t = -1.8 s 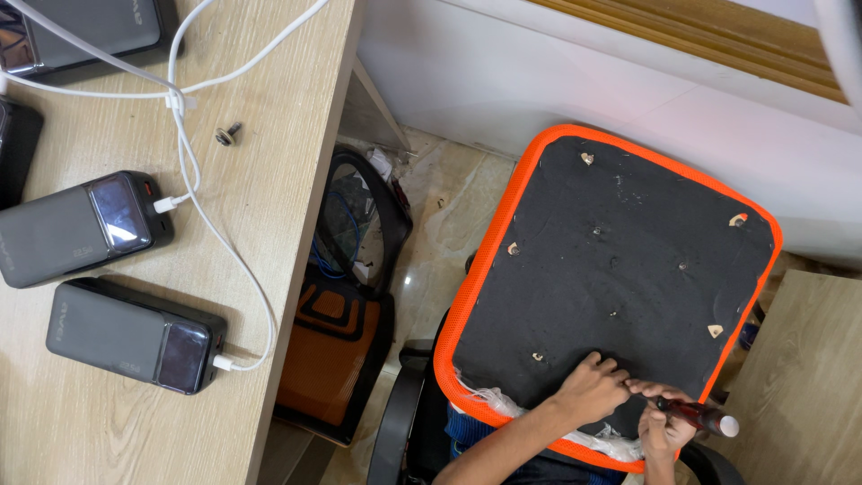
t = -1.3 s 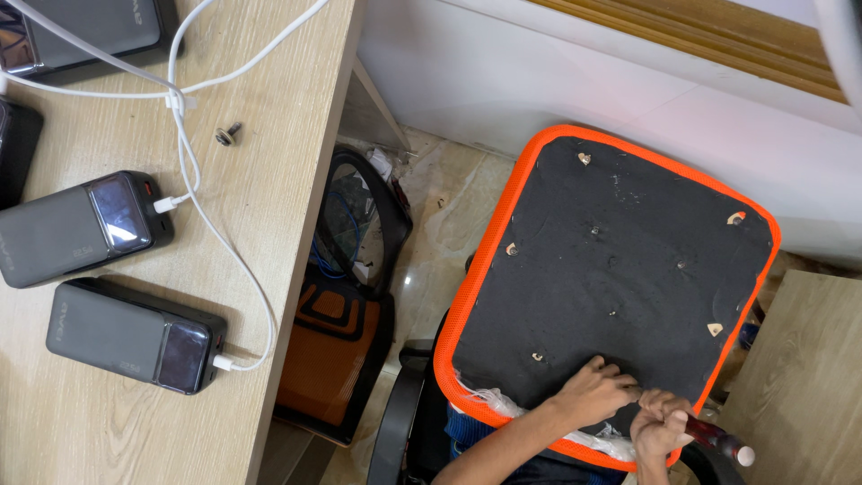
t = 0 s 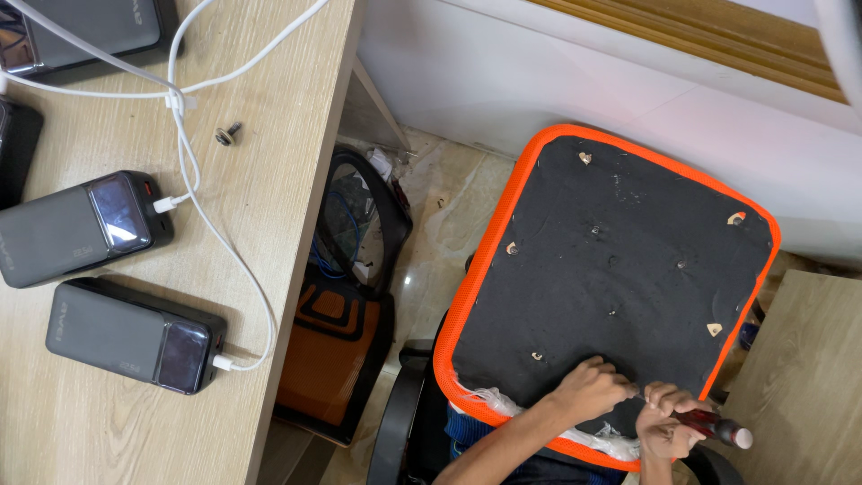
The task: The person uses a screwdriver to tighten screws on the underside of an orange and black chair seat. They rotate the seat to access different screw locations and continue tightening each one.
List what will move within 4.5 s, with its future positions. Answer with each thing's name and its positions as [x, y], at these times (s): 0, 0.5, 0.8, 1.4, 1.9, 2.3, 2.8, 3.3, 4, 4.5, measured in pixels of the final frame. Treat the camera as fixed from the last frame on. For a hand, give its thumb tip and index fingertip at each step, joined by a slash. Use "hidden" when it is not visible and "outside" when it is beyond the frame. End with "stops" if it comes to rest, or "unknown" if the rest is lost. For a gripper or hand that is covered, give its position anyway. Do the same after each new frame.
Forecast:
screwdriver with dark red handle: [698, 420] [669, 420] [680, 420] [685, 416] [690, 417] [684, 416] [686, 415] [683, 414] [687, 413] [691, 411]
right hand: [701, 428]/[686, 405] [667, 427]/[660, 406] [663, 418]/[668, 406] [671, 414]/[671, 399] [672, 412]/[676, 401] [667, 421]/[678, 401] [669, 420]/[684, 401] [669, 411]/[674, 397] stops

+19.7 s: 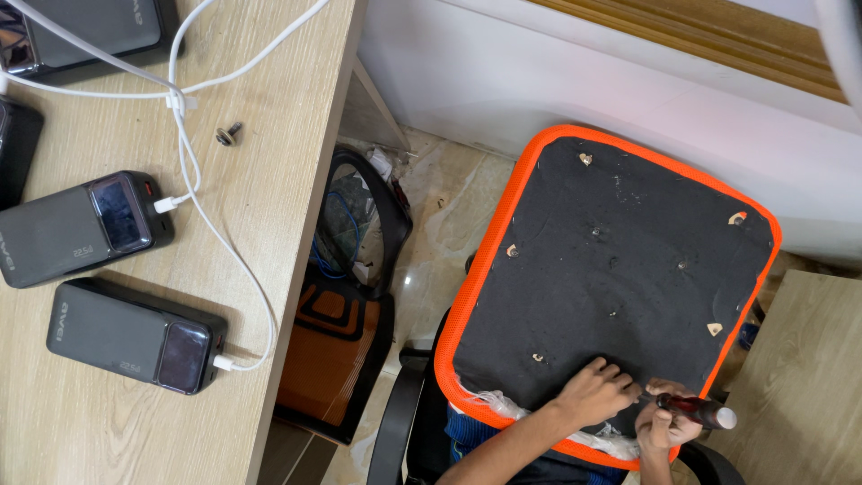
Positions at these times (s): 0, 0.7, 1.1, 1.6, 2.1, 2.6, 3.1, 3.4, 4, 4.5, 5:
right hand: [661, 413]/[675, 390] [666, 410]/[663, 388] [669, 411]/[662, 388] [662, 415]/[660, 390] [658, 413]/[655, 391] [668, 415]/[671, 393] [670, 412]/[667, 387] [665, 417]/[665, 392] [660, 420]/[658, 398] [671, 415]/[665, 395] [665, 417]/[671, 398]

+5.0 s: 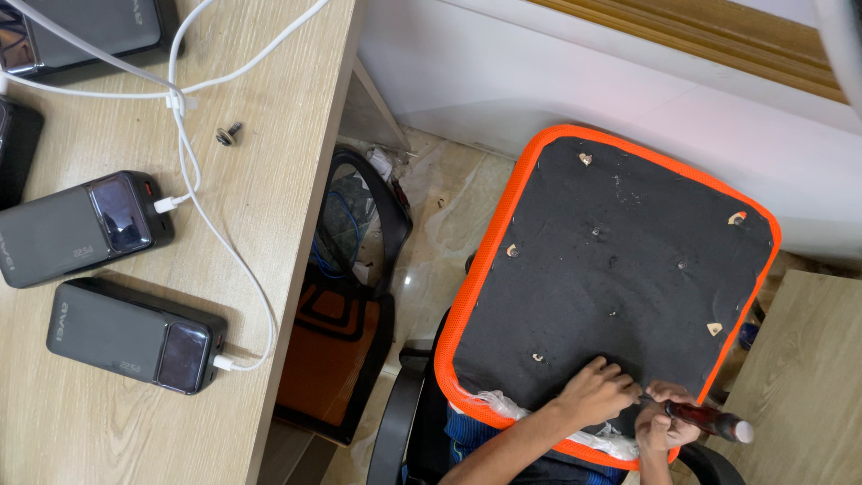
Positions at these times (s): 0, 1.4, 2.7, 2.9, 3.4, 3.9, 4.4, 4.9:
right hand: [665, 418]/[671, 399] [659, 425]/[668, 401] [669, 424]/[664, 402] [665, 425]/[673, 402] [674, 415]/[683, 396] [665, 419]/[678, 398] [670, 417]/[689, 398] [671, 408]/[692, 397]

